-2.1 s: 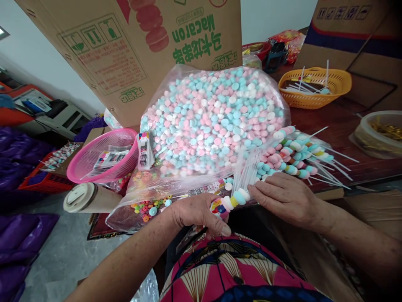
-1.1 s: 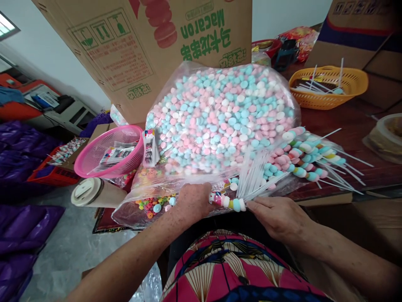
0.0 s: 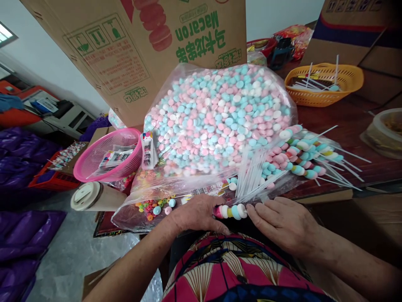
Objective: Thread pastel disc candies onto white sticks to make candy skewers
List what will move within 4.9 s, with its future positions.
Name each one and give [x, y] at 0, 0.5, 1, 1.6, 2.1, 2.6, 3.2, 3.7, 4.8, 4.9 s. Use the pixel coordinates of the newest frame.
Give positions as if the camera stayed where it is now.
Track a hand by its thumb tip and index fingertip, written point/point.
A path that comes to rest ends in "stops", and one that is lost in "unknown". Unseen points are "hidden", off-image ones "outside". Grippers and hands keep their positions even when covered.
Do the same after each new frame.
pastel candy skewer: [227, 211] [229, 208] [232, 204] [234, 214] [230, 201] [227, 208] [217, 204] [195, 216] [184, 217] [185, 219]
clear printed candy wrapper: [218, 211] [216, 207] [216, 202] [229, 217] [227, 201] [227, 208] [220, 204] [195, 215] [185, 216] [186, 219]
left hand: [230, 236]/[229, 214] [228, 218]/[216, 211] [213, 206]/[212, 198] [245, 236]/[234, 224] [217, 200]/[221, 190] [235, 232]/[226, 218] [220, 204]/[223, 208] [195, 205]/[201, 214] [188, 217]/[191, 225] [186, 216]/[187, 227]
right hand: [259, 217]/[247, 211] [262, 216]/[250, 212] [265, 208]/[252, 205] [252, 211]/[249, 216] [252, 200]/[253, 206] [252, 198]/[249, 203] [233, 200]/[238, 207] [209, 198]/[207, 188] [195, 198]/[194, 201] [202, 188]/[199, 187]

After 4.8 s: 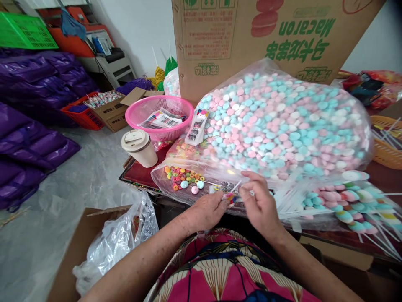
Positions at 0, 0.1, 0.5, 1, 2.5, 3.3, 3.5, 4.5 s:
pastel candy skewer: [225, 200] [219, 202] [224, 214] [202, 192] [210, 208] [207, 208] [209, 207] [227, 208]
clear printed candy wrapper: [226, 200] [221, 203] [224, 214] hidden [210, 208] [207, 208] [209, 207] [227, 208]
gold twist tie: hidden hidden hidden hidden hidden hidden [232, 178] [233, 187]
left hand: [228, 202]/[225, 211] [223, 200]/[219, 210] [232, 225]/[228, 228] [205, 195]/[208, 202] [219, 190]/[219, 192] [214, 191]/[215, 194] [217, 191]/[217, 193] [238, 190]/[231, 201]
right hand: [250, 188]/[245, 190] [266, 182]/[261, 179] [232, 218]/[227, 217] [235, 192]/[235, 203] [247, 175]/[243, 179] [236, 182]/[237, 187] [234, 185]/[234, 190] [237, 194]/[234, 187]

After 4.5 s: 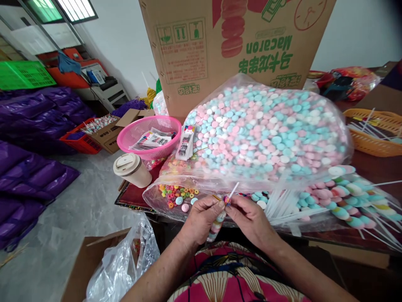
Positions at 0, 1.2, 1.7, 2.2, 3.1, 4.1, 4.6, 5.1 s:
pastel candy skewer: [217, 222] [264, 181] [308, 205] hidden hidden hidden hidden hidden
clear printed candy wrapper: [217, 222] [264, 181] [308, 205] hidden hidden hidden hidden hidden
clear printed candy wrapper: hidden hidden hidden [225, 196] [246, 197] [267, 208] [276, 200] [280, 203]
right hand: [226, 207]/[223, 200] [255, 196]/[262, 210] [311, 217]/[304, 209] [332, 240]/[328, 235] [255, 201]/[251, 207] [290, 198]/[287, 206] [316, 191]/[299, 203] [318, 189]/[298, 188]

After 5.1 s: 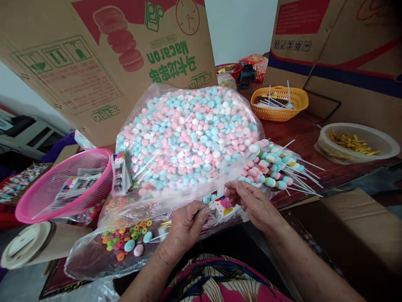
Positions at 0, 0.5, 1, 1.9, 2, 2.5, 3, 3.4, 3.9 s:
clear printed candy wrapper: [219, 208] [214, 210] [216, 214] [205, 206] [203, 207] [199, 210] [202, 206] [201, 208] [201, 214]
pastel candy skewer: hidden hidden hidden hidden [275, 163] [242, 196] [239, 195] [241, 196] [252, 188]
left hand: [206, 209]/[207, 217] [214, 212]/[214, 219] [211, 214]/[209, 219] [191, 213]/[199, 207] [190, 214]/[198, 210] [186, 215]/[193, 222] [188, 213]/[194, 226] [192, 215]/[195, 231] [193, 218]/[197, 231]
right hand: [232, 188]/[223, 190] [227, 200]/[224, 202] [225, 197]/[230, 210] [285, 157]/[282, 161] [287, 163]/[282, 164] [289, 193]/[266, 189] [289, 193]/[267, 189] [292, 197]/[271, 190] [298, 198]/[294, 188]

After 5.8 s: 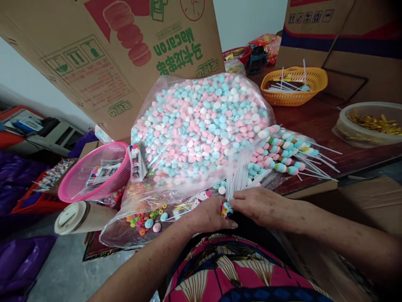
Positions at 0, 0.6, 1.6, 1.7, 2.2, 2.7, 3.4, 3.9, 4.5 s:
clear printed candy wrapper: [225, 211] [208, 206] [212, 229] [210, 224] [214, 220] [220, 218] [204, 211] [188, 222] [186, 236]
pastel candy skewer: [225, 209] [211, 206] [215, 224] [212, 220] [216, 216] [219, 218] [204, 212] [190, 221] [187, 235]
left hand: [238, 228]/[236, 212] [211, 213]/[196, 205] [219, 269]/[222, 251] [222, 260]/[224, 242] [223, 250]/[225, 226] [229, 240]/[232, 215] [203, 209]/[206, 219] [192, 223]/[198, 227] unknown
right hand: [245, 205]/[239, 210] [251, 207]/[254, 214] [241, 187]/[237, 190] [241, 188]/[236, 191] [247, 190]/[239, 193] [237, 208]/[234, 212] [219, 205]/[216, 206] [189, 221]/[195, 231] [194, 238]/[190, 237]

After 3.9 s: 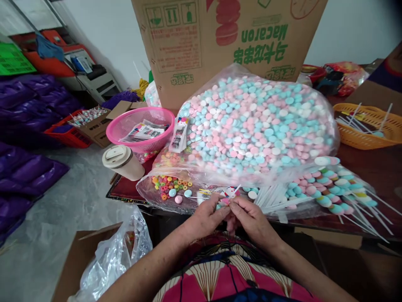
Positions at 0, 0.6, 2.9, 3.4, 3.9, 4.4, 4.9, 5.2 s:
clear printed candy wrapper: [225, 204] [214, 215] [175, 210] [184, 211] [193, 213] [205, 216] [212, 220] [207, 221]
pastel candy skewer: [225, 204] [214, 215] [175, 210] [184, 211] [193, 213] [205, 216] [212, 220] [207, 221]
gold twist tie: hidden hidden hidden hidden [205, 192] [216, 196] stops
right hand: [228, 203]/[227, 215] [225, 220]/[217, 217] [196, 175]/[196, 177] [189, 170]/[190, 165] [206, 190]/[205, 196] [226, 200]/[220, 203] [218, 199]/[211, 180] [220, 202]/[219, 202]

